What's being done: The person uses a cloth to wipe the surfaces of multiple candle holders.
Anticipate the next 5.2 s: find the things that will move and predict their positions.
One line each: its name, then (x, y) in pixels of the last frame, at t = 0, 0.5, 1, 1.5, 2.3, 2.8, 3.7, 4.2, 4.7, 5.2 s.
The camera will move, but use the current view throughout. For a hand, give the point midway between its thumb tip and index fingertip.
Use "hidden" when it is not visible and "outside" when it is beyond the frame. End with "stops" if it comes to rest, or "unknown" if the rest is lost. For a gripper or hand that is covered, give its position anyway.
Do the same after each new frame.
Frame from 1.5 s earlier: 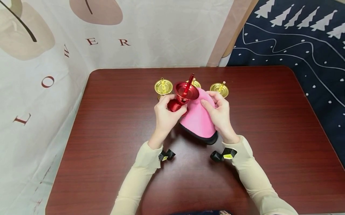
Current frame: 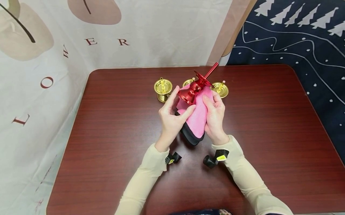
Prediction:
red metal candle holder: (195, 88) (190, 88) (189, 89) (189, 93) (186, 89) (186, 89) (189, 93) (187, 105) (187, 93) (187, 89)
pink cloth with black trim: (196, 117) (195, 118) (196, 115) (199, 119) (199, 120) (196, 122) (204, 123) (202, 112) (203, 118) (197, 117)
left hand: (182, 97) (179, 97) (177, 99) (174, 100) (171, 97) (173, 97) (179, 101) (187, 110) (179, 105) (176, 100)
right hand: (201, 93) (195, 97) (193, 99) (192, 100) (192, 100) (189, 101) (192, 104) (194, 88) (186, 100) (188, 97)

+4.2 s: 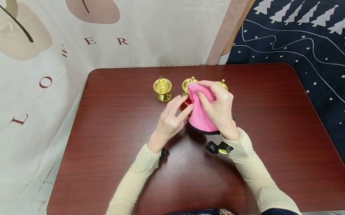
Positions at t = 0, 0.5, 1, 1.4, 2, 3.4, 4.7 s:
red metal candle holder: (186, 104) (186, 92) (186, 88) (189, 92) (184, 87) (178, 101) (140, 98)
pink cloth with black trim: (201, 111) (202, 117) (196, 116) (194, 120) (193, 120) (190, 126) (229, 121)
left hand: (186, 109) (178, 104) (175, 99) (174, 99) (171, 96) (173, 103) (136, 99)
right hand: (192, 87) (185, 99) (186, 96) (186, 100) (192, 96) (184, 104) (237, 104)

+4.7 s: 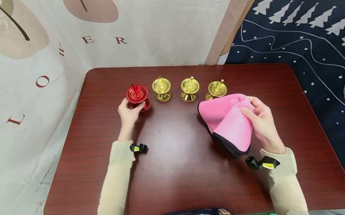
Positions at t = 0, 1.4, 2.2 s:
pink cloth with black trim: (229, 121) (248, 119) (248, 119)
right hand: (237, 104) (257, 107) (257, 107)

